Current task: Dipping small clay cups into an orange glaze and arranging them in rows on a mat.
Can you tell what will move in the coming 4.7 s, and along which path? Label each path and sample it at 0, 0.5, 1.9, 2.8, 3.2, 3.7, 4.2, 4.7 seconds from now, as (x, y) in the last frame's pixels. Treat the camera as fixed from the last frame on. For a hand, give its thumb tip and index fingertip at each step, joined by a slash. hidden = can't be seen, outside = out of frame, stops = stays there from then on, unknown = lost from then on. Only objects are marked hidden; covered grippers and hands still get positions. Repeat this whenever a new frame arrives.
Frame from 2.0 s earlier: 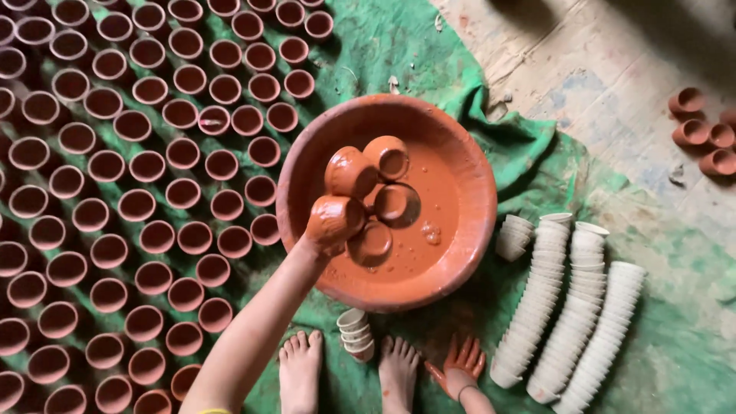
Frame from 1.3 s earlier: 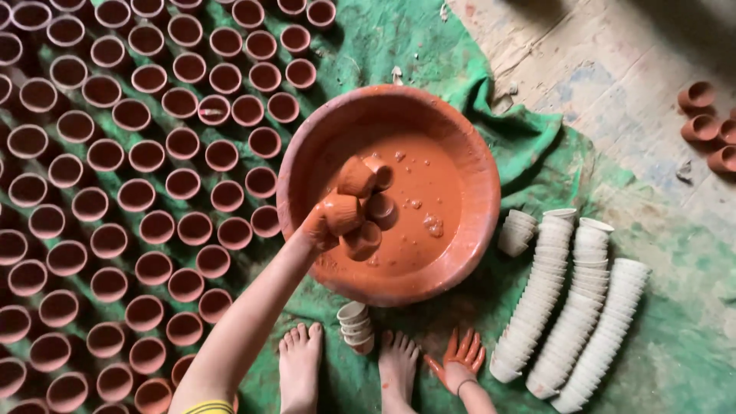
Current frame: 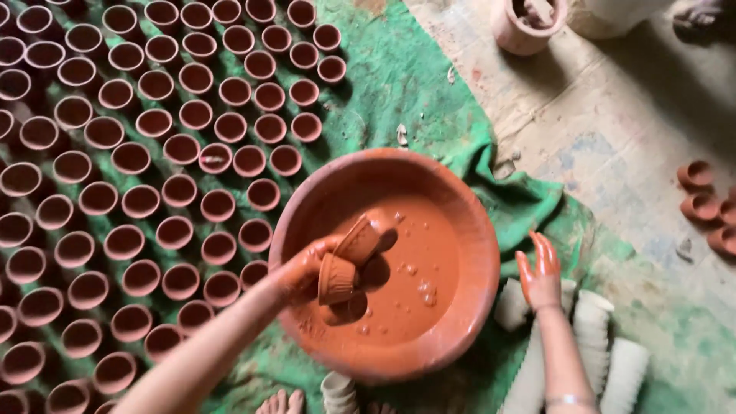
small orange glazed cup: (336, 279) (374, 102) (352, 87) stops
small orange glazed cup: (360, 240) (391, 88) (400, 106) (320, 102) (335, 108) (352, 116) stops
small orange glazed cup: (345, 307) (396, 140) (396, 132) (396, 132) (396, 132) (392, 125) (370, 64) (378, 63)
small orange glazed cup: (383, 236) (419, 84) (419, 98) stops
small orange glazed cup: (373, 271) (420, 114) (419, 123) stops
left hand: (343, 268)/(361, 244) (399, 132)/(407, 126) (382, 135)/(396, 100) (355, 128)/(358, 107) (362, 142)/(375, 109) (381, 143)/(389, 120) (363, 89)/(357, 61) (405, 129)/(426, 107)
right hand: (524, 258)/(537, 239) (501, 252)/(516, 231) (508, 248)/(519, 232) (500, 249)/(514, 232) (510, 249)/(519, 232) (501, 251)/(514, 235) (496, 247)/(515, 228) (493, 245)/(516, 228)

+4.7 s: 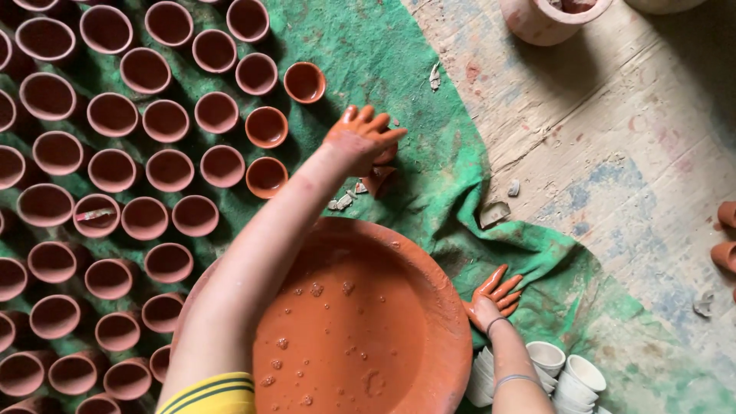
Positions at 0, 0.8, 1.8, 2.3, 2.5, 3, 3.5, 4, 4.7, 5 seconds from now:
large terracotta basin: (327, 339) (327, 339) (327, 339) (366, 356) (369, 347) (362, 382) (375, 361) (394, 350) (382, 343) (382, 343)
small orange glazed cup: (384, 148) (332, 119) stops
small orange glazed cup: (379, 179) (379, 179) (335, 175) (343, 153) stops
left hand: (366, 168)/(398, 135) (368, 175)/(399, 151) (316, 172)/(348, 156) (246, 392)/(271, 366) (234, 358)/(230, 327) (252, 282)/(261, 259) (282, 256)/(292, 238) (235, 325)/(246, 287) outside outside
right hand: (475, 283)/(505, 266) (493, 281)/(506, 264) (500, 267)/(515, 248) (487, 298)/(488, 281) (509, 319)/(495, 308) outside/(488, 366) outside/(494, 363) outside/(505, 368) (403, 413)/(395, 408) outside

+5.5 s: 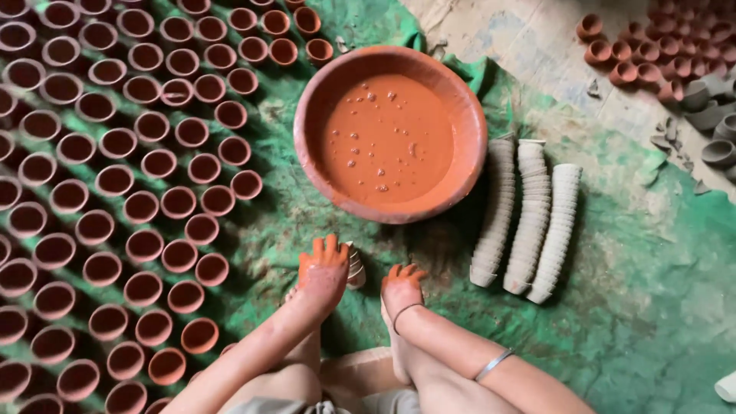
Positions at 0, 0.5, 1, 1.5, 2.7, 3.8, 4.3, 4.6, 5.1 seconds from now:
bunch of small clay cups: (354, 267) (354, 267) (354, 267) (354, 267) (304, 282) (358, 306) (316, 267) (315, 269) (313, 263)
small pale clay cup: hidden (486, 264) (483, 272) (471, 297) (424, 289) (419, 282) (389, 263) (363, 249) (338, 236)
left hand: (338, 267)/(338, 256) (306, 242)/(324, 237) (316, 244)/(316, 239) (322, 259)/(324, 253) (301, 279)/(311, 259) (354, 308)/(365, 297) (318, 282)/(326, 274) (313, 278)/(321, 272) (311, 276)/(321, 258)
right hand: (395, 287)/(400, 276) (473, 274)/(496, 244) (473, 263)/(507, 248) (466, 287)/(485, 281) (426, 279)/(422, 276) (420, 275)/(417, 271) (383, 265)/(388, 252) (358, 263)/(361, 247) (333, 251)/(343, 220)

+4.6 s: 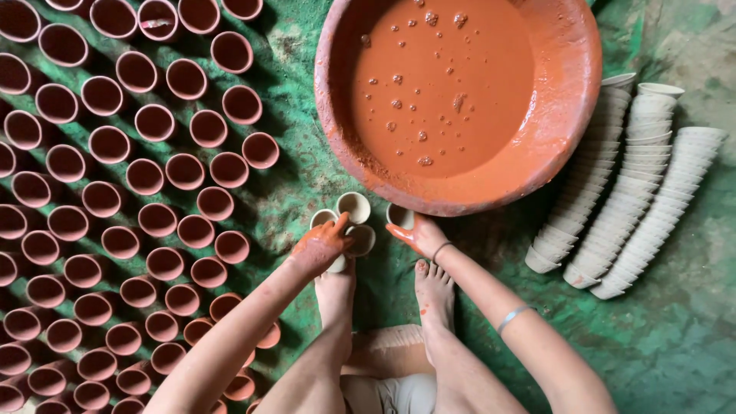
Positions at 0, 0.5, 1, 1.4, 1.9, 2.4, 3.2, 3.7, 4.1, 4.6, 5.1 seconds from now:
bunch of small clay cups: (343, 228) (340, 224) (339, 219) (335, 214) (336, 218) (338, 216) (339, 217) (338, 215) (333, 215) (331, 214) (373, 225)
small pale clay cup: (400, 215) (372, 201) (362, 198) (350, 194) (357, 197) (358, 194) (361, 199) (359, 196) (356, 197) (352, 193) (387, 177)
left hand: (339, 248)/(348, 241) (336, 250)/(349, 231) (338, 242)/(355, 226) (333, 245)/(342, 232) (332, 244)/(342, 233) (340, 252)/(342, 234) (334, 241)/(354, 230) (334, 240)/(348, 233) (332, 238)/(348, 228) (330, 236)/(347, 228) (357, 255)/(379, 230)
right hand: (391, 231)/(398, 212) (364, 219)/(382, 182) (363, 222)/(375, 187) (418, 244)/(425, 215) (440, 273)/(451, 226) (382, 223)/(386, 213) (373, 228)/(373, 221) (408, 230)/(407, 214) (486, 274)/(491, 257) (474, 298)/(488, 256) (478, 293)/(492, 253)

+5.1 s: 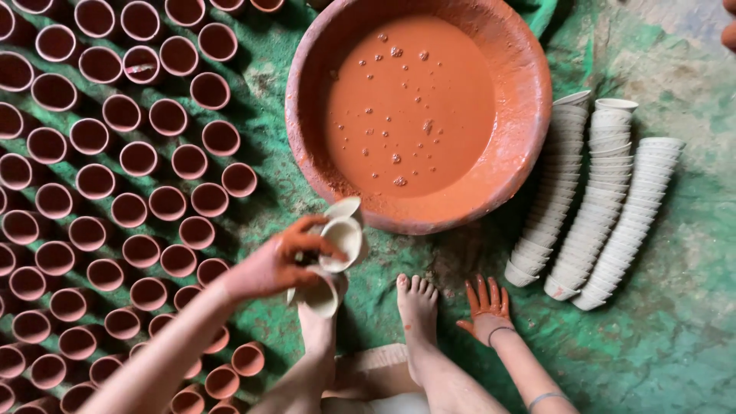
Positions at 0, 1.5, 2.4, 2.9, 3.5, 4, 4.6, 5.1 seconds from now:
bunch of small clay cups: (329, 253) (404, 122) (376, 127) (378, 125) (384, 100) (373, 123) (382, 120) (366, 124)
left hand: (319, 283)/(339, 259) (396, 110)/(410, 97) (364, 108)/(370, 128) (365, 120)/(370, 127) (362, 97)/(382, 104) (353, 107)/(388, 118) (360, 115)/(373, 120) (354, 128)/(364, 130)
right hand: (459, 322)/(469, 281) (440, 325)/(458, 286) (470, 284)/(462, 269) (461, 283)/(455, 270) (462, 284)/(458, 269) (462, 282)/(456, 268) (463, 278)/(456, 265) (456, 275)/(456, 264)

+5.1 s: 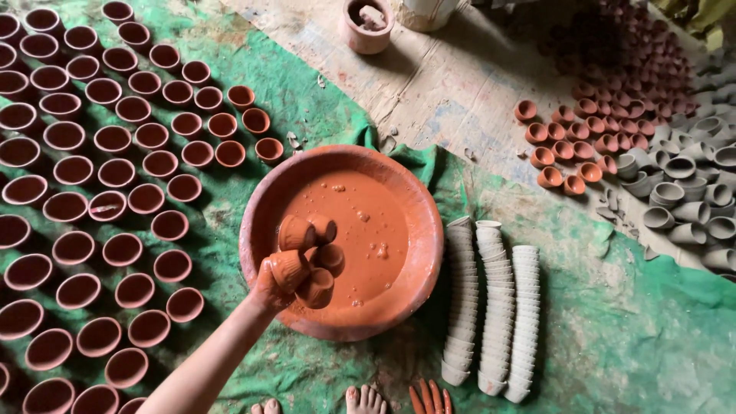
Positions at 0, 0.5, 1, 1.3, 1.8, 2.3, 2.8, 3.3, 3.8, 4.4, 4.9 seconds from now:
bunch of small clay cups: (304, 258) (312, 264) (302, 274) (309, 260) (307, 263) (302, 277) (305, 277) (307, 282) stops
left hand: (294, 262)/(303, 262) (298, 247)/(318, 250) (296, 262)/(303, 260) (301, 268)/(302, 265) (310, 280)/(312, 278) (299, 275)/(302, 270) (294, 269)/(305, 262) (297, 271)/(311, 263) (301, 275)/(315, 270) (296, 275)/(310, 269) (293, 273)/(306, 267)

